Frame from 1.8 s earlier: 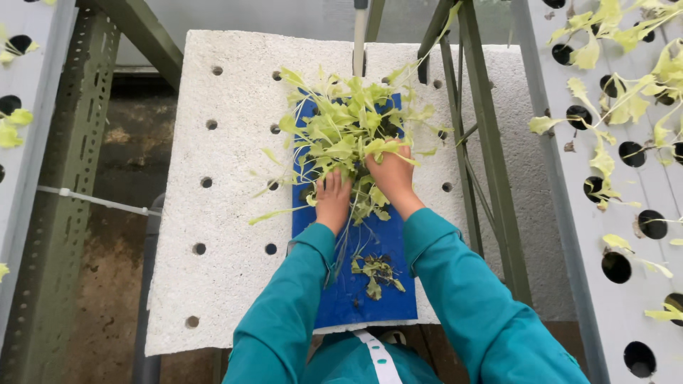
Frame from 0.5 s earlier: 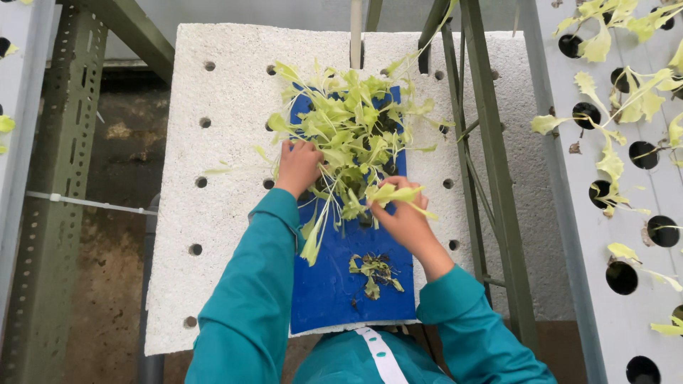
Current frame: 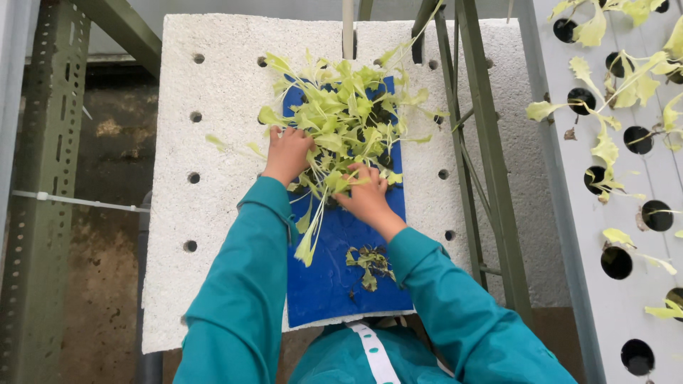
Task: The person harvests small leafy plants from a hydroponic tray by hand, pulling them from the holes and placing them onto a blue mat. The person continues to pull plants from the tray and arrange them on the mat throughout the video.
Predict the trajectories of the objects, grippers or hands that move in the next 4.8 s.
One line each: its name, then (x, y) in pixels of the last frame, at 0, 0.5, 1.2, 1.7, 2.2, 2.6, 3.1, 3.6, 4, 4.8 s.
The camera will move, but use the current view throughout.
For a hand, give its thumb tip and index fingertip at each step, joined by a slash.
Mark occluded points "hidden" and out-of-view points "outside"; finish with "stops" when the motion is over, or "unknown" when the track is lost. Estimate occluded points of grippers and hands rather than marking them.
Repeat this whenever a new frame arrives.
small leafy lettuce seedling: (341, 181) (376, 193) hidden hidden hidden hidden hidden hidden hidden hidden
left hand: (307, 168)/(313, 157) (333, 184)/(332, 157) outside outside outside outside outside outside outside outside
right hand: (340, 205)/(346, 188) (397, 247)/(398, 228) outside outside outside outside outside outside outside outside

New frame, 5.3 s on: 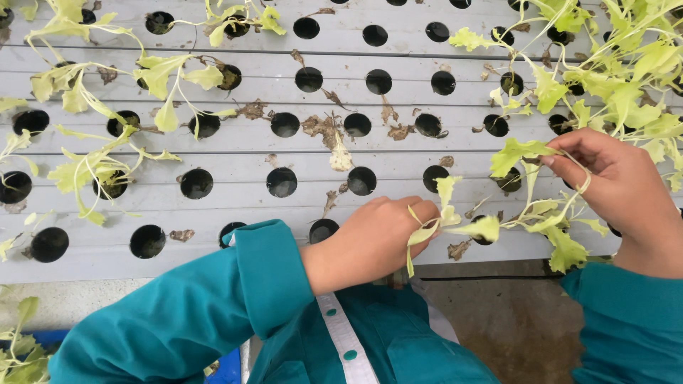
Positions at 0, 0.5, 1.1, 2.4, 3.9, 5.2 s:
narrow-leaved lettuce seedling: (445, 220) (436, 213) (403, 202) (109, 155) (214, 169) (208, 165)
broad-leaved lettuce seedling: (523, 156) (528, 147) (538, 150) (159, 95) (223, 21) (163, 104)
left hand: (436, 238)/(426, 231) (428, 229)/(424, 221) (402, 232)/(393, 232) (138, 176)/(141, 175) (179, 191)/(179, 199) (136, 10)/(130, 0)
right hand: (547, 166)/(547, 160) (554, 158)/(556, 148) (563, 137)/(554, 127) (154, 102)/(164, 101) (225, 22)/(235, 24) (165, 96)/(175, 98)

